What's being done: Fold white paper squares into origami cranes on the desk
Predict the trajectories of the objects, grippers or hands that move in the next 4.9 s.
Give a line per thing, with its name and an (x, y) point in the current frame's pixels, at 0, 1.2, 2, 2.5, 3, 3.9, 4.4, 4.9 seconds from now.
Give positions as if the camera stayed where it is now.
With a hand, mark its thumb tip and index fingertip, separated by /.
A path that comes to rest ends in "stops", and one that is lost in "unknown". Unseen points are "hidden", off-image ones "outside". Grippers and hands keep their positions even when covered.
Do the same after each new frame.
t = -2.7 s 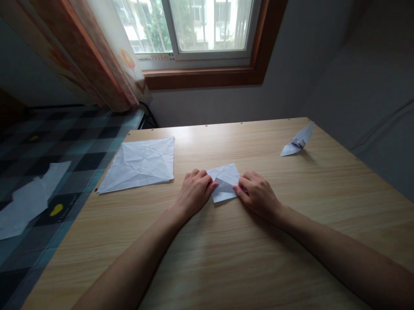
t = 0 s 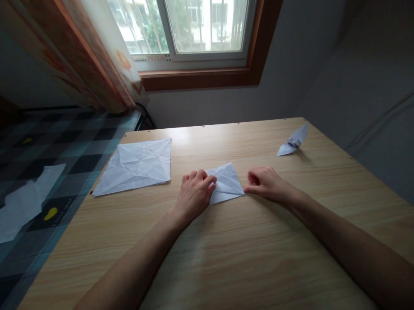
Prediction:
left hand: (213, 185)/(215, 183) (216, 197)/(219, 182) (219, 202)/(220, 182) (219, 197)/(220, 183) (219, 193)/(220, 183) (221, 208)/(224, 184) (219, 205)/(224, 184) (217, 201)/(225, 194)
right hand: (245, 188)/(252, 185) (241, 184)/(232, 187) (236, 185)/(230, 184) (234, 187)/(228, 190) (227, 182)/(232, 185) (230, 174)/(236, 174) (234, 181)/(227, 184) (245, 186)/(231, 187)

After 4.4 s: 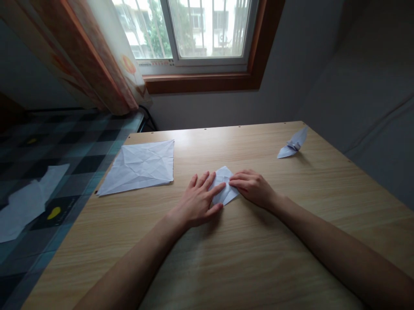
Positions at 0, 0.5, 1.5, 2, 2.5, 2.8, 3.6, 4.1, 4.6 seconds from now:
left hand: (220, 205)/(225, 185) (218, 201)/(226, 195) (224, 200)/(221, 198) (216, 191)/(222, 184) (223, 205)/(217, 171) (221, 209)/(214, 180) (217, 208)/(212, 193) (220, 202)/(219, 180) (206, 187)/(207, 189)
right hand: (235, 183)/(229, 185) (246, 187)/(232, 188) (231, 200)/(233, 194) (231, 191)/(230, 185) (230, 199)/(228, 170) (231, 205)/(235, 194) (235, 201)/(232, 192) (239, 185)/(237, 190) (231, 191)/(232, 196)

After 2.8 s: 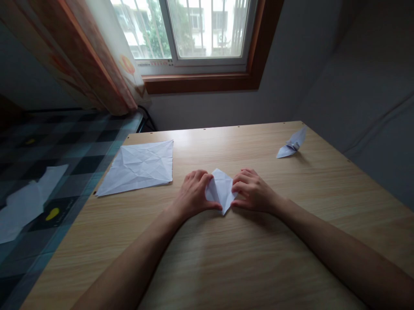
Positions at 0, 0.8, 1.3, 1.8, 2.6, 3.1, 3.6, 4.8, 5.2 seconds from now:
partly folded white origami paper: (221, 190) (221, 190) (222, 188) (220, 187) (219, 182) (221, 181) (224, 184) (224, 183) (221, 180)
left hand: (221, 209)/(213, 180) (216, 209)/(212, 193) (219, 202)/(218, 180) (205, 187)/(206, 189) (218, 195)/(217, 189) (212, 202)/(223, 194) (216, 197)/(218, 191) (222, 190)/(219, 192) (219, 187)/(221, 169)
right hand: (230, 205)/(235, 194) (234, 201)/(231, 192) (238, 185)/(237, 190) (231, 192)/(232, 196) (215, 211)/(213, 194) (222, 204)/(216, 195) (231, 202)/(231, 199) (232, 200)/(231, 200) (230, 201)/(228, 203)

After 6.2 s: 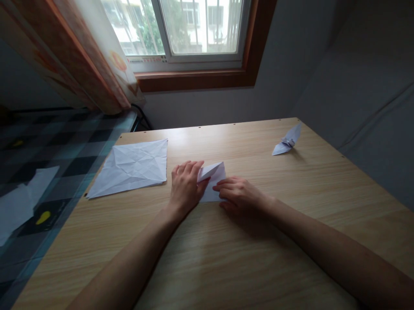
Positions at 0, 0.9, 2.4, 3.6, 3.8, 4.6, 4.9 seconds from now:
left hand: (207, 177)/(204, 164) (201, 173)/(200, 169) (201, 179)/(200, 177) (202, 182)/(208, 179) (200, 185)/(208, 180) (210, 192)/(214, 192) (212, 194)/(217, 194)
right hand: (222, 203)/(219, 201) (217, 210)/(217, 205) (214, 207)/(217, 203) (216, 207)/(215, 201) (216, 207)/(215, 199) (231, 188)/(227, 191) (226, 183)/(226, 187)

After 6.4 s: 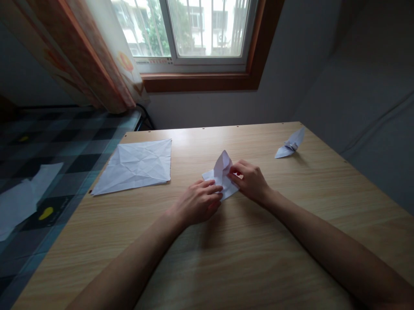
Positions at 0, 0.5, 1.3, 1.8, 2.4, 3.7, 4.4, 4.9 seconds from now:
partly folded white origami paper: (223, 177) (224, 177) (222, 179) (223, 179) (223, 192) (218, 197) stops
left hand: (219, 201)/(223, 201) (222, 201)/(222, 202) (225, 209)/(232, 198) (224, 210)/(232, 199) (212, 182)/(213, 181) (209, 188)/(210, 189) (209, 196)/(215, 187) (213, 209)/(218, 183)
right hand: (230, 174)/(232, 177) (241, 181)/(234, 177) (231, 173)/(226, 173) (231, 169)/(231, 166) (226, 177)/(226, 179) (224, 194)/(220, 195) (222, 211)/(217, 210) (224, 214)/(220, 215)

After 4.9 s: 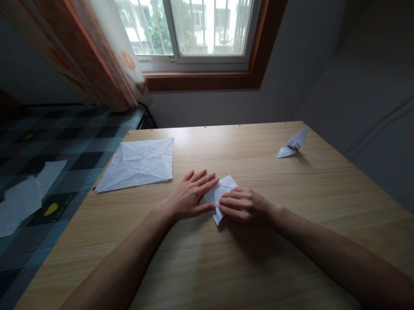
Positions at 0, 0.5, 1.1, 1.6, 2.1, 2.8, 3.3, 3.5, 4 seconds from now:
partly folded white origami paper: (219, 197) (226, 205) (223, 202) (223, 201) (224, 187) (222, 191) (222, 196) (222, 194) (222, 200)
left hand: (214, 207)/(219, 182) (215, 188)/(216, 190) (215, 200)/(221, 198) (214, 213)/(223, 193) (217, 207)/(219, 184) (219, 200)/(222, 196) (216, 190)/(216, 192) (220, 192)/(221, 192) (223, 185)/(222, 190)
right hand: (225, 213)/(221, 214) (229, 187)/(228, 187) (232, 197)/(227, 197) (232, 201)/(229, 200) (226, 208)/(221, 206) (228, 196)/(225, 197) (228, 190)/(227, 193) (226, 190)/(227, 193) (222, 193)/(225, 185)

